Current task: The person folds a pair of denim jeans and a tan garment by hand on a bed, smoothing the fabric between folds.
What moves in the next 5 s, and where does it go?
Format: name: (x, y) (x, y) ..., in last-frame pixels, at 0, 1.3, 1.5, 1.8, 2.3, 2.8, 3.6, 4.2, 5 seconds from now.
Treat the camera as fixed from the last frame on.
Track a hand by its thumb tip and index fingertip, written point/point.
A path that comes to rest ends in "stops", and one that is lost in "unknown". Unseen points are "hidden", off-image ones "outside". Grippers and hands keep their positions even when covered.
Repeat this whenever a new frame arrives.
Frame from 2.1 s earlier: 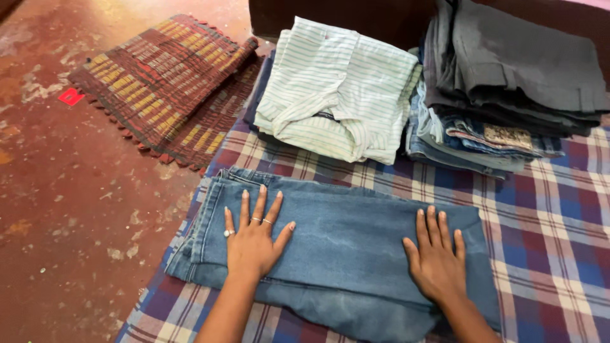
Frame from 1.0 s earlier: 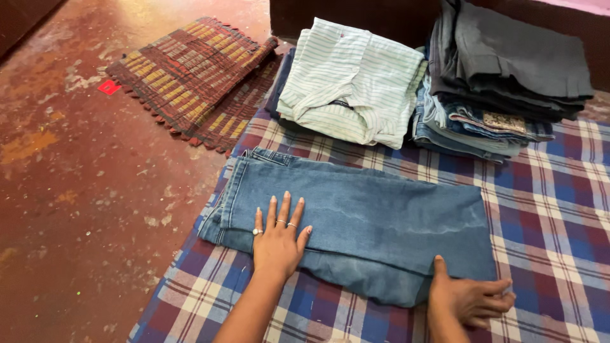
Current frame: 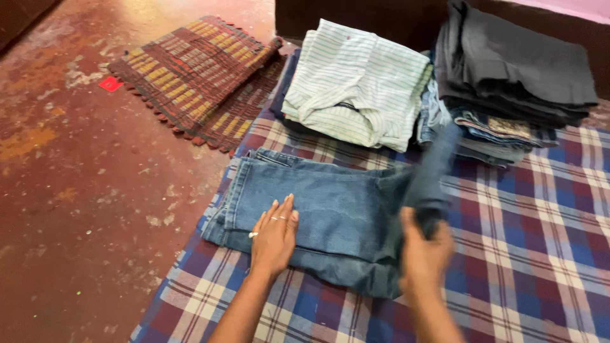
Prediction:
blue denim jeans: (343, 221) (285, 216) (287, 219) (298, 220) (299, 218) (282, 219) (280, 218) (281, 215) (285, 216)
left hand: (298, 214)/(291, 196) (250, 157)/(244, 151) (275, 151)/(270, 145) (285, 146)/(279, 149) (269, 158)/(260, 142) (220, 193)/(203, 200) (263, 194)/(260, 167) (266, 241)/(262, 206) (246, 222)/(204, 215)
right hand: (407, 212)/(415, 212) (294, 224)/(311, 191) (342, 190)/(343, 182) (343, 173)/(348, 170) (345, 174)/(360, 171) (324, 221)/(353, 192) (302, 205)/(313, 174) (287, 244)/(290, 209) (273, 287)/(274, 233)

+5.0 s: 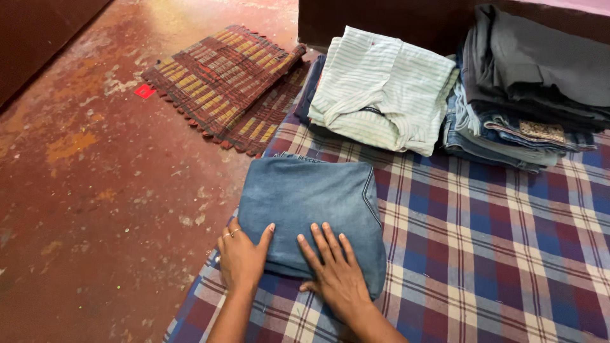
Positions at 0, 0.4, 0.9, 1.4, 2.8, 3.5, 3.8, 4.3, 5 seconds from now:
blue denim jeans: (310, 219) (316, 209) (346, 174) (358, 243) (472, 246) (464, 240) (462, 240) (465, 245) (468, 246)
left hand: (272, 224)/(232, 217) (254, 207)/(256, 218) (240, 206)/(267, 201) (298, 206)/(306, 208) (438, 214)/(400, 202) (425, 210)/(393, 203) (434, 208)/(419, 199) (436, 216)/(393, 218) (436, 222)/(392, 198)
right hand: (299, 289)/(300, 235) (325, 241)/(312, 215) (408, 189)/(407, 185) (392, 227)/(419, 214) (514, 243)/(545, 227) (492, 246)/(532, 230) (497, 252)/(524, 246) (527, 249)/(560, 256) (509, 251)/(543, 248)

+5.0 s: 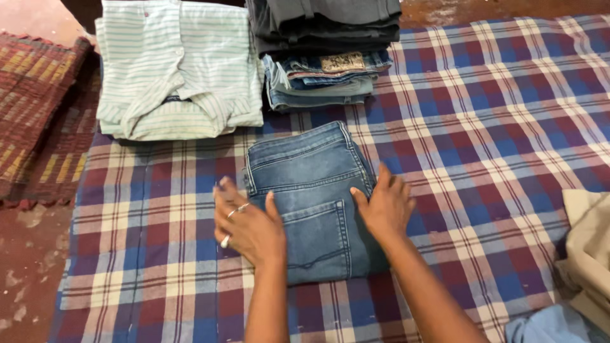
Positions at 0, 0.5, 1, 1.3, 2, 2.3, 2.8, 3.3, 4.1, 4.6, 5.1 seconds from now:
blue denim jeans: (313, 205) (317, 213) (319, 213) (315, 206) (317, 207) (319, 204) (317, 205) (316, 183) (207, 100) (203, 92) (198, 83)
left hand: (272, 196)/(219, 193) (302, 192)/(291, 163) (305, 192)/(293, 162) (319, 211)/(299, 187) (317, 216)/(299, 190) (300, 210)/(277, 186) (273, 208)/(246, 224) (282, 189)/(261, 190) (129, 90)/(108, 89) (138, 97)/(92, 83) (128, 76)/(109, 48)
right hand: (350, 191)/(378, 174) (322, 189)/(326, 157) (322, 189)/(327, 158) (320, 188)/(326, 154) (324, 210)/(327, 182) (319, 210)/(327, 180) (365, 195)/(389, 183) (363, 186)/(367, 171) (222, 76)/(234, 59) (226, 100)/(251, 72) (187, 76)/(185, 37)

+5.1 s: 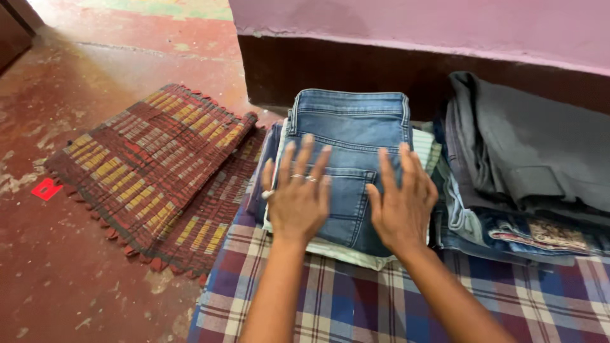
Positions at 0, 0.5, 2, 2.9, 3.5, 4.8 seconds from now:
left hand: (320, 174)/(315, 147) (333, 179)/(323, 155) outside outside outside outside
right hand: (374, 186)/(393, 152) (345, 188)/(356, 159) outside outside outside outside

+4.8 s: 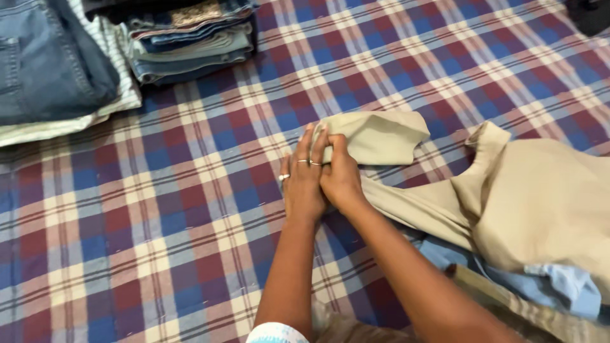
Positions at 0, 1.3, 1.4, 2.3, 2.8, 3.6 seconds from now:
tan garment: (510, 195) (388, 167) (327, 162) (291, 183) (293, 180) (245, 187)
left hand: (332, 170)/(324, 133) (266, 153)/(253, 135) (220, 171)/(200, 148) (216, 218)/(195, 192) (231, 193)/(192, 168) (155, 196)/(105, 168)
right hand: (330, 163)/(329, 140) (302, 141)/(312, 99) (253, 155)/(256, 112) (369, 189)/(361, 129) (347, 145)/(358, 126) (328, 214)/(324, 184)

